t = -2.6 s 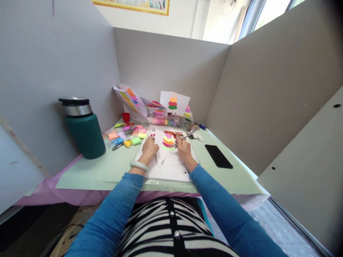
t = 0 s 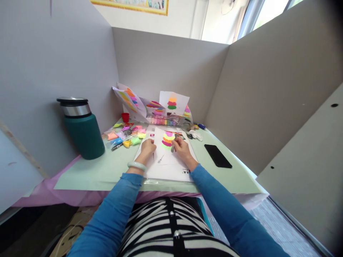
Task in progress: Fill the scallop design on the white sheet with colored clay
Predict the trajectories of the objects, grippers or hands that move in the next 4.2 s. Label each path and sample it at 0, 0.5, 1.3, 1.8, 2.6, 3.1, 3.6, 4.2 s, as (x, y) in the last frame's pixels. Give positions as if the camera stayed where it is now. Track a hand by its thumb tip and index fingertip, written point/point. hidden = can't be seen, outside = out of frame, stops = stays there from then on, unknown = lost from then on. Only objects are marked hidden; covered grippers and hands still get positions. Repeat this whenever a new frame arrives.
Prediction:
right hand: (173, 141)/(175, 144) (171, 145)/(173, 148) (174, 143)/(173, 145) (172, 144)/(172, 146) (171, 144)/(172, 147) (170, 145)/(172, 148) stops

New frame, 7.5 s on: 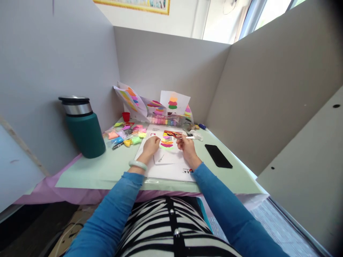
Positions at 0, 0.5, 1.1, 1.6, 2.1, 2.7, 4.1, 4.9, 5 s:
metal fork: (183, 138) (187, 137) (185, 140) (185, 140) (185, 140) (184, 141) (185, 140) (186, 138) (191, 138)
left hand: (159, 141)/(161, 142) (160, 149)/(159, 148) (162, 150)/(162, 148) (160, 149)/(162, 146) (160, 149)/(162, 146) (160, 149)/(162, 146) (160, 149)/(162, 146) (165, 141)/(168, 142) (161, 138)/(165, 140)
right hand: (182, 134)/(177, 139) (181, 138)/(179, 143) (177, 138)/(177, 142) (175, 139)/(175, 143) (174, 141)/(173, 144) (175, 141)/(174, 144) (174, 141)/(173, 144) (180, 135)/(177, 138) (184, 133)/(182, 136)

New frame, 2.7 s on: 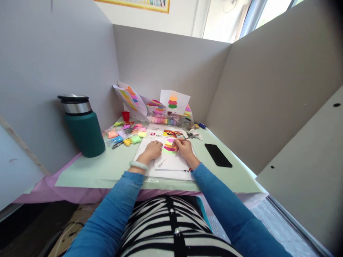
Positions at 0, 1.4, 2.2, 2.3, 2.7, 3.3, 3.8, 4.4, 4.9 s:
metal fork: (184, 140) (185, 140) (186, 138) (191, 138) (180, 138) (174, 137) (163, 141) (184, 133) (180, 136)
left hand: (160, 148)/(162, 145) (160, 148)/(162, 145) (165, 140)/(168, 142) (161, 137)/(165, 140) (164, 138)/(166, 141) (164, 135)/(164, 138) (153, 131)/(152, 131) (159, 148)/(160, 146) (159, 147)/(161, 146)
right hand: (174, 140)/(173, 143) (174, 140)/(173, 144) (180, 134)/(177, 137) (184, 132)/(182, 136) (179, 134)/(177, 138) (180, 135)/(177, 137) (168, 146)/(168, 147) (179, 136)/(177, 141) (174, 139)/(175, 143)

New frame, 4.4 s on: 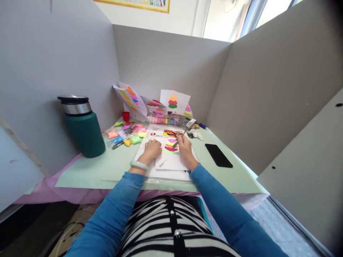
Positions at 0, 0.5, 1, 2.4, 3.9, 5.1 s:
metal fork: (184, 133) (181, 136) (179, 135) (177, 137) (187, 136) (178, 139)
left hand: (160, 148)/(161, 146) (159, 148)/(161, 146) (160, 147)/(161, 146) (160, 147)/(161, 145) (160, 147)/(161, 146) (167, 140)/(167, 147)
right hand: (179, 136)/(177, 141) (174, 139)/(175, 143) (173, 140)/(175, 144) (171, 142)/(172, 146) (182, 136)/(180, 139) (179, 139)/(179, 133)

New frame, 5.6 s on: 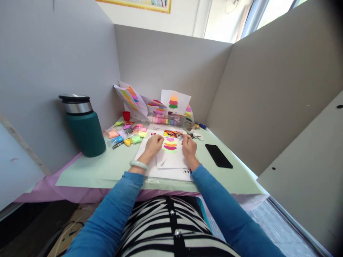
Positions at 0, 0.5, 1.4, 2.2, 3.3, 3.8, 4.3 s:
left hand: (162, 138)/(164, 141) (158, 147)/(158, 146) stops

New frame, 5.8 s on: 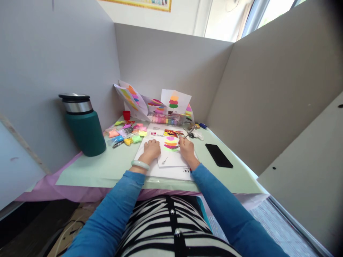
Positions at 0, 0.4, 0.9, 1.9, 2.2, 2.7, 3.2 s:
metal fork: (186, 136) (186, 136) (186, 137) (186, 136) (185, 137) (166, 131) (157, 132)
left hand: (158, 146)/(158, 146) (158, 147)/(158, 146) (158, 146)/(159, 146) (158, 147)/(159, 146) (167, 144)/(168, 139) (165, 144)/(167, 144) (162, 145)/(162, 141)

